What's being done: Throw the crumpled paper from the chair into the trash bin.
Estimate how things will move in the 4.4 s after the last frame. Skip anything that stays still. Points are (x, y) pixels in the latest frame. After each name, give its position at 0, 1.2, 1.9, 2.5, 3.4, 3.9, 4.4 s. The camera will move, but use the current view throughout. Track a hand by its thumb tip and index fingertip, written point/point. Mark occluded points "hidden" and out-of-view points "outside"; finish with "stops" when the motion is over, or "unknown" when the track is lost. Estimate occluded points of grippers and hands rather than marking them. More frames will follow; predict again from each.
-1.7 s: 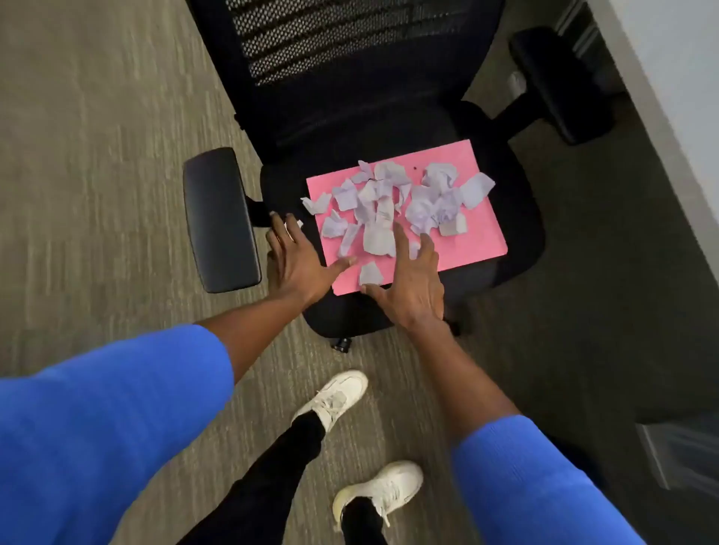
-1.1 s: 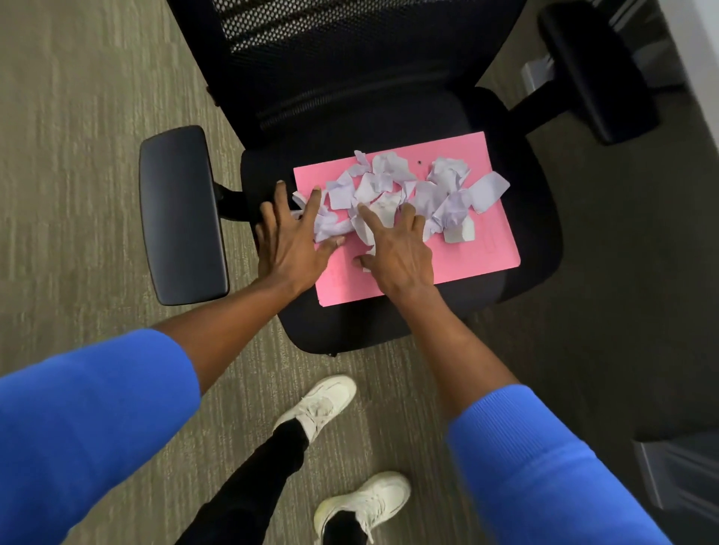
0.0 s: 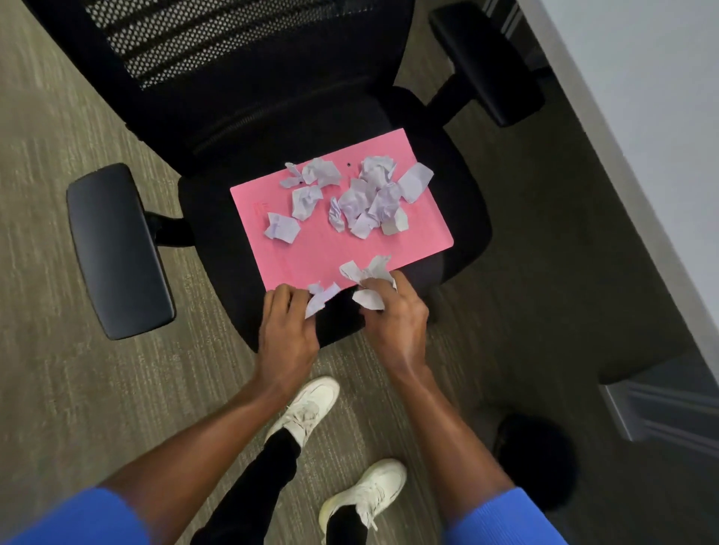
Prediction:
bunch of crumpled white paper: (320, 298) (538, 467) (538, 461) hidden hidden hidden hidden
bunch of crumpled white paper: (368, 281) (562, 512) hidden hidden hidden hidden hidden
bunch of crumpled white paper: (300, 209) (300, 209) (300, 209) (300, 209) (300, 209) (317, 203) (321, 219)
bunch of crumpled white paper: (371, 209) (371, 209) (371, 209) (371, 209) (371, 209) (351, 209) (379, 230)
left hand: (301, 316)/(308, 300) (535, 471)/(537, 459) (533, 469)/(525, 463) (473, 416)/(473, 416) (333, 238)/(287, 187) (321, 231)/(318, 217) (309, 234)/(312, 233)
right hand: (367, 298)/(368, 285) (550, 512)/(550, 507) (548, 493)/(557, 480) (525, 432)/(537, 416) (354, 248)/(386, 191) (342, 225)/(352, 210) (375, 239)/(377, 231)

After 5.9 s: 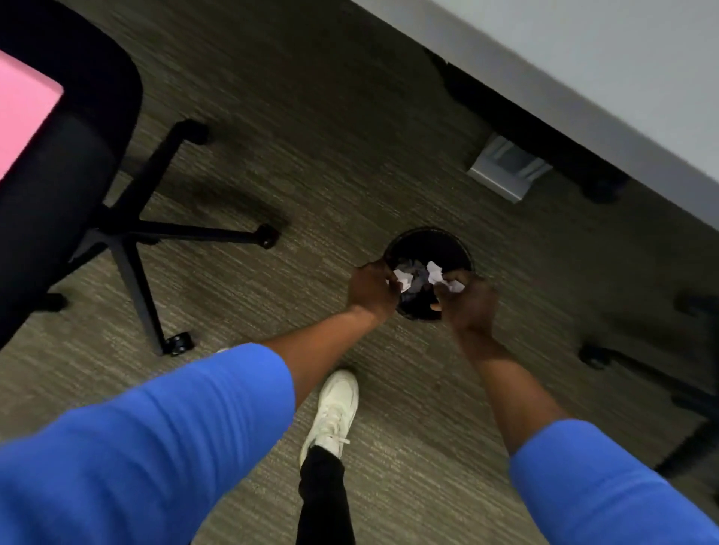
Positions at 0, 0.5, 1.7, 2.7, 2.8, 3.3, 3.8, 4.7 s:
bunch of crumpled white paper: outside outside outside outside outside outside outside (336, 252)
bunch of crumpled white paper: outside outside outside outside outside outside (58, 146) (388, 292)
left hand: (397, 279)/(390, 280) (420, 291)/(405, 267) (116, 174)/(115, 193) outside outside outside outside (343, 275)/(341, 266)
right hand: (437, 287)/(440, 284) (433, 285)/(442, 267) (226, 183)/(220, 162) outside outside outside (16, 147)/(8, 136) (378, 294)/(386, 289)

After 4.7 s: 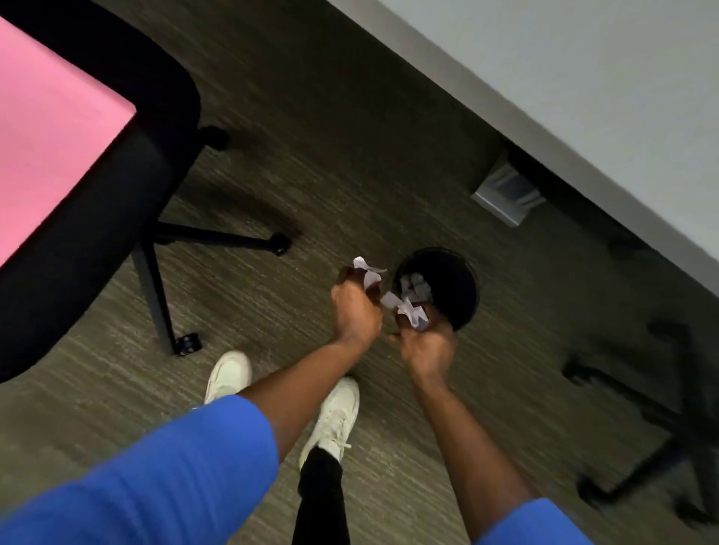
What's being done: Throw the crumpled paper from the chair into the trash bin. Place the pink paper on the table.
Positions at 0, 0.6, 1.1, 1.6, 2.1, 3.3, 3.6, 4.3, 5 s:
bunch of crumpled white paper: (366, 272) (420, 286) (428, 290) hidden hidden hidden hidden hidden hidden
bunch of crumpled white paper: (409, 310) (451, 310) (447, 296) hidden hidden hidden hidden hidden hidden
pink paper folder: (39, 129) (39, 129) (39, 129) (39, 129) (39, 129) outside (19, 184) (69, 233) outside
left hand: (372, 294)/(369, 285) (422, 294)/(410, 290) (436, 305)/(429, 290) (405, 306)/(402, 310) (315, 277)/(310, 284) outside outside outside unknown
right hand: (404, 313)/(410, 309) (443, 313)/(448, 322) (447, 304)/(454, 293) (428, 313)/(439, 306) (340, 299)/(346, 306) (32, 222)/(94, 203) (84, 247)/(112, 213) (192, 329)/(198, 268) (426, 427)/(562, 152)

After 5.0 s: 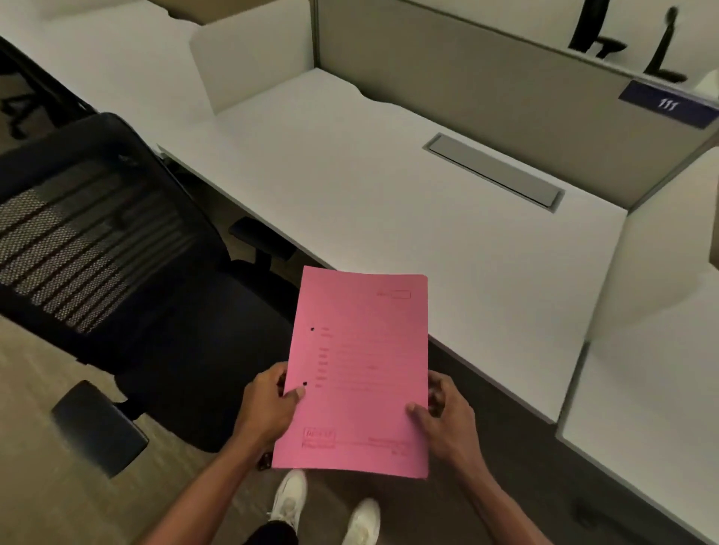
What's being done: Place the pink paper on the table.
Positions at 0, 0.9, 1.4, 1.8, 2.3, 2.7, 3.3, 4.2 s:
pink paper folder: (357, 369) (369, 255) (372, 206) (384, 182) (398, 151) (398, 130) stops
left hand: (305, 387)/(305, 369) (324, 271)/(322, 255) (329, 219)/(331, 208) (342, 196)/(344, 188) (359, 163)/(359, 156) (364, 135)/(362, 132) (370, 128)/(362, 120) (372, 128)/(362, 122)
right hand: (409, 406)/(423, 374) (409, 291)/(426, 274) (405, 243)/(422, 229) (413, 217)/(424, 200) (422, 183)/(430, 164) (416, 158)/(425, 146) (404, 153)/(411, 146) (406, 151)/(414, 148)

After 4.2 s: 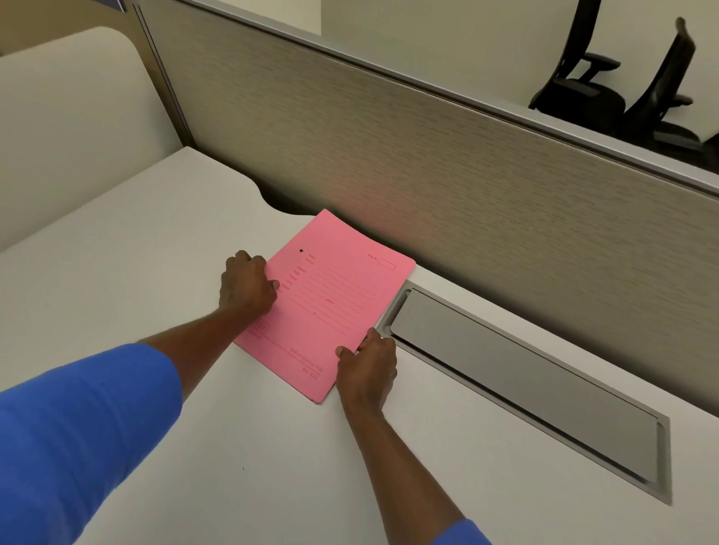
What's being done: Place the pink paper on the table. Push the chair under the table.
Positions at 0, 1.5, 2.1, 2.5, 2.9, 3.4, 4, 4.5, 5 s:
left hand: (275, 283)/(258, 268) outside outside outside unknown
right hand: (342, 346)/(359, 332) outside outside outside unknown

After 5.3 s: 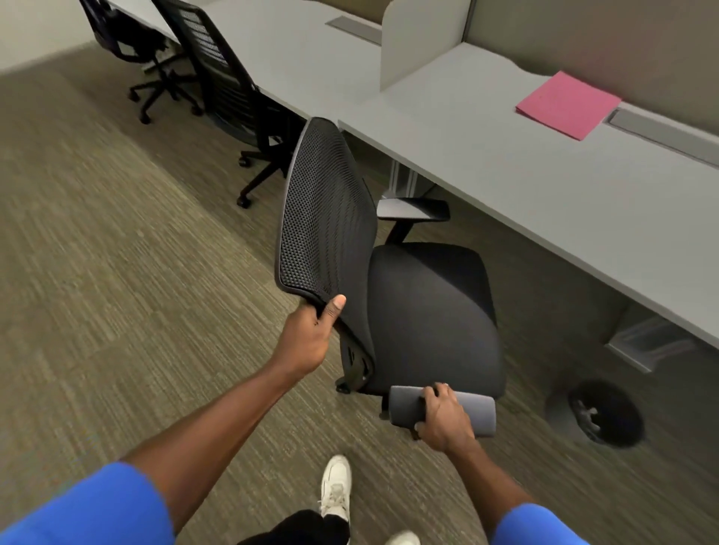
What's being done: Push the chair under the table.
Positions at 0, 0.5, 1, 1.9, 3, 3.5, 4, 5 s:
black mesh-back office chair: (376, 309) (379, 325) (386, 328) (408, 318) (461, 283) (482, 269) (487, 266) (489, 265)
left hand: (341, 294)/(335, 309) (355, 380)/(360, 372) (290, 295)/(276, 274) (350, 289)/(335, 242) (453, 207)/(434, 180) (486, 184)/(465, 159) (499, 168)/(477, 148) (504, 167)/(481, 150)
right hand: (419, 421)/(426, 395) (383, 414)/(401, 365) (379, 407)/(415, 376) (446, 377)/(482, 356) (552, 266)/(579, 251) (579, 239)/(606, 225) (587, 220)/(621, 212) (585, 219)/(625, 214)

